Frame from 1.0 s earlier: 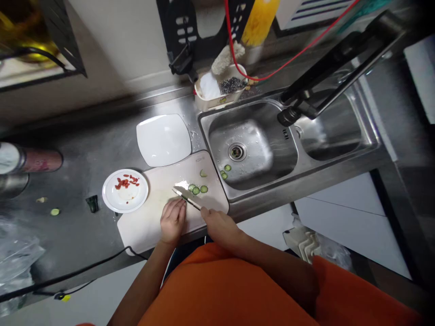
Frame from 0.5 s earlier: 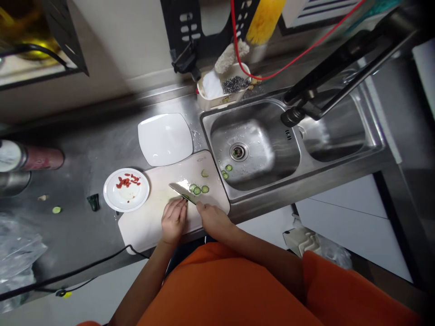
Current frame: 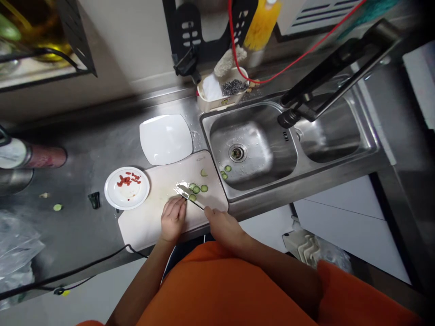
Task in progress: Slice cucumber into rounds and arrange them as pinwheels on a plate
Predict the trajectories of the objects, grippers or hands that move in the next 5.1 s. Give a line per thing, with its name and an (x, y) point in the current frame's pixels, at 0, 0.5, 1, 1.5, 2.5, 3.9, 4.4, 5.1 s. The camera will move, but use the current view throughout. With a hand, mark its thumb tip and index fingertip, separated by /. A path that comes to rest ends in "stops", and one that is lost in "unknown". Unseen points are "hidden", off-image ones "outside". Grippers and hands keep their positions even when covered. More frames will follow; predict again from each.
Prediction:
kitchen knife: (194, 202) (204, 208) (211, 206) (196, 202) (192, 199) (192, 196) (197, 194) (214, 196)
long cucumber piece: (184, 199) (184, 197) (184, 197) (184, 198) (183, 197) (130, 219) (130, 219) (131, 231)
left hand: (185, 205)/(187, 199) (185, 204)/(187, 198) (185, 204)/(187, 198) (185, 205)/(187, 200) (185, 205)/(187, 200) (132, 221)/(126, 214) (140, 215)/(112, 215) (199, 184)/(195, 184)
right hand: (216, 219)/(207, 214) (226, 228)/(217, 222) (234, 226)/(223, 220) (218, 224)/(210, 219) (212, 219)/(204, 216) (210, 203)/(205, 199) (215, 199)/(210, 194) (221, 202)/(216, 199)

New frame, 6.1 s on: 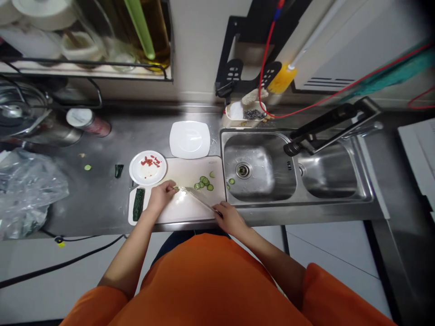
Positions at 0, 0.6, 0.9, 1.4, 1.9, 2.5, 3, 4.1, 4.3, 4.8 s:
kitchen knife: (203, 200) (194, 193) (192, 195) (189, 199) (188, 199) (193, 204) (201, 205) (205, 200) (201, 200) (198, 199)
cucumber slice: (176, 188) (177, 186) (176, 186) (176, 187) (176, 187) (176, 187) (168, 182) stops
left hand: (177, 189)/(176, 186) (173, 186)/(175, 185) (173, 188)/(174, 185) (173, 189)/(174, 186) (173, 189)/(175, 186) (173, 188)/(174, 187) (167, 185)/(168, 182) (183, 186)/(185, 183) (184, 190)/(184, 185) (184, 190)/(184, 185)
right hand: (217, 211)/(212, 209) (206, 206)/(202, 197) (205, 208)/(199, 202) (203, 213)/(197, 208) (201, 214)/(196, 207) (210, 222)/(202, 216) (219, 224)/(211, 218) (220, 218)/(213, 211) (217, 216)/(210, 210) (211, 214)/(206, 210)

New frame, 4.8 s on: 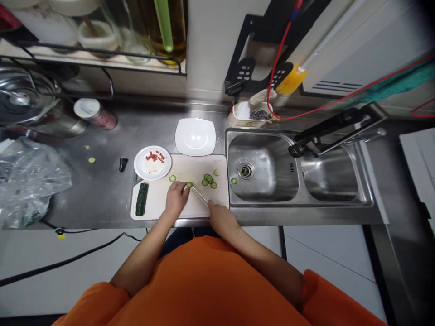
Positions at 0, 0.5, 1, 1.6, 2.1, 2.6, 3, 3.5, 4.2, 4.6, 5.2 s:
kitchen knife: (202, 197) (201, 195) (206, 201) (206, 201) (207, 204) (207, 201) (207, 200) (208, 198) (202, 195) (200, 194) (206, 200)
cucumber slice: (190, 185) (189, 185) (186, 182) (179, 180) (172, 178) stops
cucumber slice: hidden hidden hidden hidden (206, 177) (188, 182) stops
left hand: (188, 186)/(188, 182) (188, 186)/(188, 182) (184, 184)/(183, 184) (189, 179)/(189, 176) (208, 179)/(208, 179) (188, 181)/(187, 181) (184, 183)/(192, 181) (188, 185)/(187, 181) (188, 184)/(188, 181) (188, 185)/(188, 181) (186, 182)/(185, 183)
right hand: (215, 212)/(210, 207) (214, 212)/(208, 207) (225, 221)/(216, 214) (224, 221)/(215, 214) (224, 221)/(215, 215) (224, 220)/(215, 213) (224, 219)/(216, 214) (224, 217)/(217, 211) (216, 211)/(209, 206) (214, 210)/(208, 206) (224, 220)/(215, 214)

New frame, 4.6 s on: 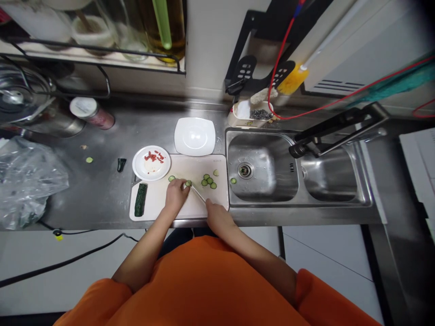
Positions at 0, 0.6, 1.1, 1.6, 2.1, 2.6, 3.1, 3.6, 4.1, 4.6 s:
kitchen knife: (200, 195) (205, 200) (206, 200) (206, 202) (207, 201) (206, 199) (200, 194) (198, 194) (204, 199) (204, 200)
cucumber slice: (188, 183) (186, 183) (172, 179) (171, 178) (171, 178) (171, 178) (171, 178) (171, 178) (171, 178) hidden
cucumber slice: hidden hidden hidden (203, 179) (200, 181) (188, 182) (188, 182) (188, 182) (189, 183) (172, 179)
left hand: (188, 185)/(187, 182) (185, 183)/(184, 183) (170, 180)/(171, 179) (204, 182)/(206, 180) (200, 181)/(199, 181) (186, 184)/(186, 180) (185, 184)/(186, 181) (187, 183)/(186, 182) (187, 183)/(186, 185) (169, 180)/(169, 179)
right hand: (214, 211)/(207, 206) (224, 221)/(214, 215) (223, 219)/(214, 214) (222, 219)/(213, 212) (222, 219)/(214, 213) (222, 219)/(214, 212) (213, 211)/(207, 206) (211, 211)/(205, 204) (219, 219)/(211, 212) (221, 218)/(212, 213)

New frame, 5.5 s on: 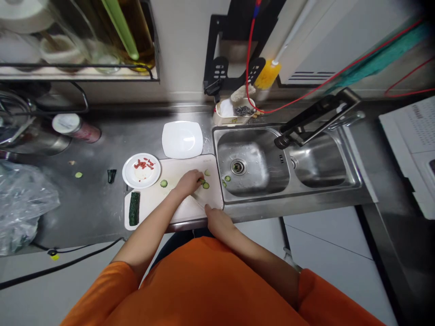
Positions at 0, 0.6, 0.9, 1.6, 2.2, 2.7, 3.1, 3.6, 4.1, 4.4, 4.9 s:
cucumber slice: (201, 179) (183, 185) (182, 186) (182, 185) (183, 185) (169, 182) (164, 183) stops
cucumber slice: hidden (202, 181) (202, 181) (202, 181) (202, 181) (202, 181) (202, 181) (201, 181) (200, 180) (181, 186) (182, 187)
left hand: (200, 181)/(204, 180) (179, 184)/(182, 183) (181, 189)/(180, 184) (181, 188)/(180, 184) (180, 188)/(181, 183) (167, 183)/(166, 183) (161, 185)/(161, 183) (198, 181)/(200, 178) (197, 180)/(199, 179) (180, 185)/(179, 186) (182, 189)/(179, 186)

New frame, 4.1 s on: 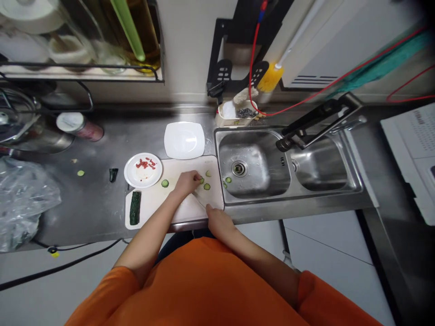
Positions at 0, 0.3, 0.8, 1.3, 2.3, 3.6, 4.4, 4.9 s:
cucumber slice: (201, 181) (182, 186) (183, 187) (184, 187) (184, 187) (165, 183) stops
cucumber slice: (199, 179) (199, 179) (199, 179) (199, 179) (199, 179) (200, 179) (183, 186) (183, 187)
left hand: (198, 181)/(200, 180) (181, 185)/(180, 186) (182, 190)/(180, 186) (182, 189)/(182, 185) (183, 189)/(183, 189) (197, 180)/(199, 177) (182, 186)/(183, 183) (182, 188)/(183, 185)

